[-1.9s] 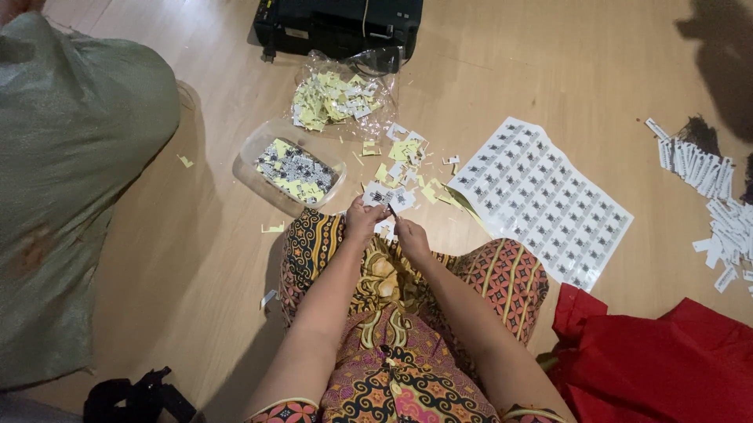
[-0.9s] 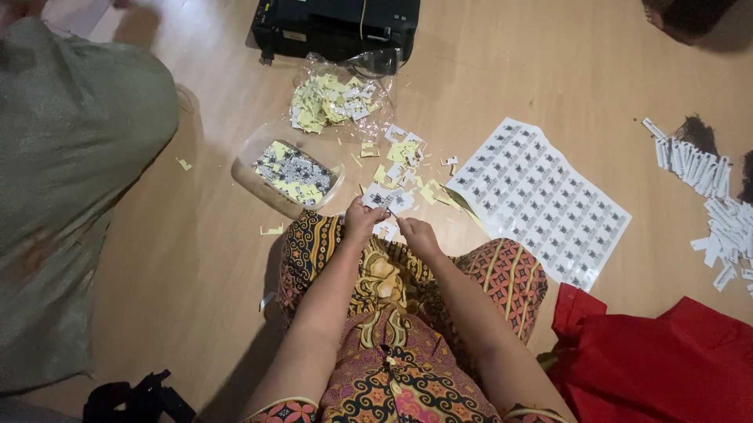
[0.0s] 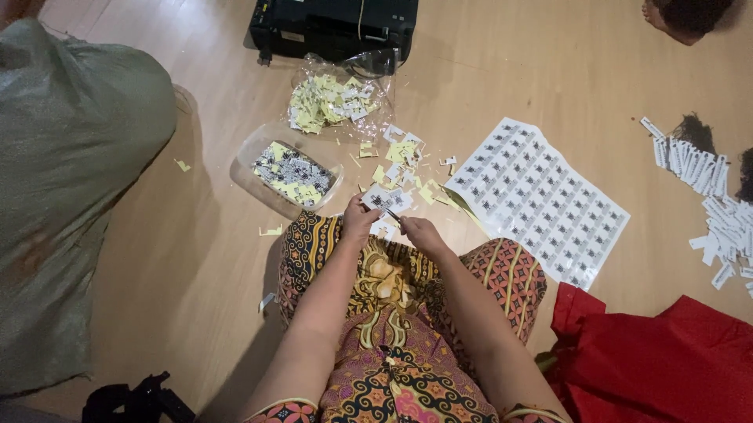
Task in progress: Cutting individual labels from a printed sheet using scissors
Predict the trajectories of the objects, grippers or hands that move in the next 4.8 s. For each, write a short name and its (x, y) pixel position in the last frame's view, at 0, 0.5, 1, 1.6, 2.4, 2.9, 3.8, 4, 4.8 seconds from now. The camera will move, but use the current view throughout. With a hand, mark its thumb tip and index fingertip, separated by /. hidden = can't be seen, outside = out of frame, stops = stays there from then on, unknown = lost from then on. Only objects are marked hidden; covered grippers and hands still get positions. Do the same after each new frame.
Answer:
small printed label piece: (382, 200) (383, 201) (383, 202) (383, 202) (381, 203) (387, 205) (389, 207) (387, 208) (381, 220)
left hand: (380, 212)/(367, 194) (382, 215)/(371, 196) (383, 214)/(373, 195) (382, 216)/(374, 200) (380, 209)/(376, 213) (388, 213)/(382, 222) (388, 213)/(382, 212) (386, 214)/(381, 213) (397, 226)/(390, 222)
right hand: (403, 219)/(400, 234) (403, 221)/(402, 236) (402, 223)/(403, 238) (401, 221)/(404, 236) (405, 217)/(408, 226) (391, 220)/(394, 218) (395, 221)/(396, 223) (393, 221)/(395, 225) (392, 229)/(396, 233)

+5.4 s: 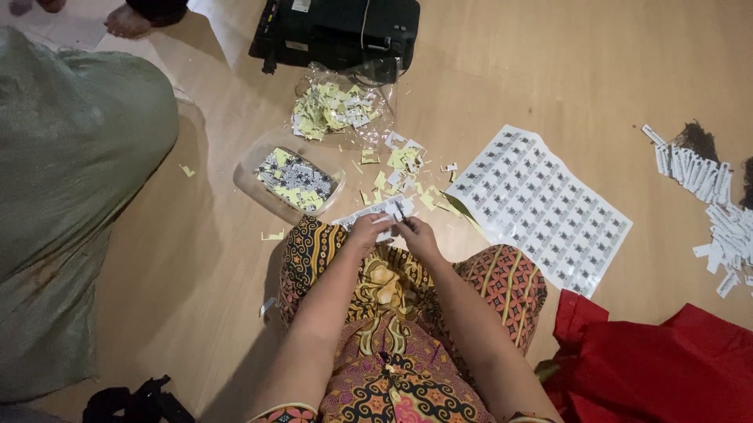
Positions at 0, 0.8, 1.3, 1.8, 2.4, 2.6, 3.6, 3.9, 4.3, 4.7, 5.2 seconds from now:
small black scissors: (404, 216) (393, 217) (393, 218) (393, 217) (394, 218) (394, 218) (397, 219) (397, 218) (405, 213) (411, 210) (418, 208)
small printed label piece: (387, 226) (392, 208) (394, 208) (396, 208) (396, 207) (397, 208) (399, 207) (399, 207) (396, 209) (391, 214) (398, 206)
left hand: (393, 221)/(388, 215) (381, 210)/(375, 203) (384, 212)/(379, 205) (385, 212)/(380, 205) (386, 212)/(381, 206) (387, 212)/(381, 206) (391, 216)/(385, 209) (390, 215)/(385, 208) (390, 216)/(385, 209) (391, 223)/(390, 212) (387, 202)/(384, 200)
right hand: (395, 225)/(397, 231) (401, 222)/(396, 238) (401, 222)/(396, 238) (401, 223)/(396, 239) (400, 223)/(396, 239) (401, 223)/(396, 239) (402, 223)/(396, 237) (401, 223)/(396, 237) (411, 217)/(399, 232) (404, 218)/(404, 214) (407, 213)/(407, 218)

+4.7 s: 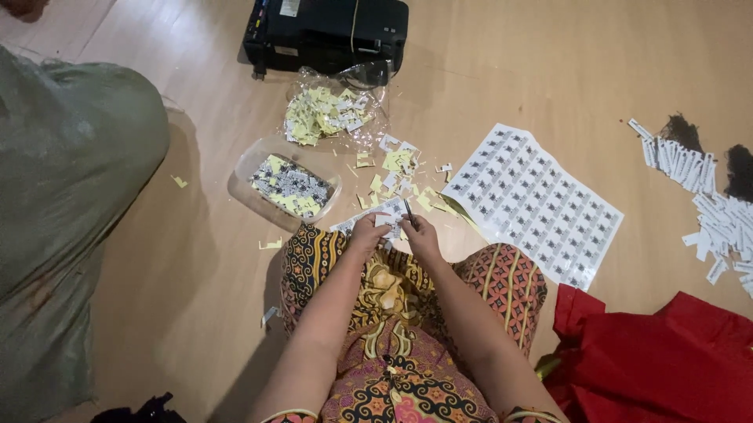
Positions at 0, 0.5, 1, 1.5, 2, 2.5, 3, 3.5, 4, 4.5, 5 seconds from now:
small black scissors: (409, 214) (416, 212) (415, 212) (421, 208) (430, 212) (444, 206) (436, 208) (427, 206) (418, 220) stops
small printed label piece: (389, 219) (396, 210) (401, 206) (398, 208) (388, 210) (407, 207) (411, 210) (405, 204) (395, 197) stops
left hand: (390, 227)/(388, 216) (385, 207)/(382, 205) (389, 210)/(388, 208) (377, 206)/(374, 203) (394, 211)/(391, 212) (401, 207)/(399, 204) (405, 215)/(404, 211) (406, 215)/(402, 213) (400, 205)/(396, 203) stops
right hand: (403, 221)/(403, 218) (406, 217)/(405, 221) (408, 216)/(409, 222) (418, 210)/(415, 215) (425, 216)/(424, 214) (431, 210)/(430, 219) (424, 211)/(425, 214) (428, 208)/(419, 210) (425, 219)/(414, 224) (424, 220)/(413, 226) (424, 220)/(412, 229)

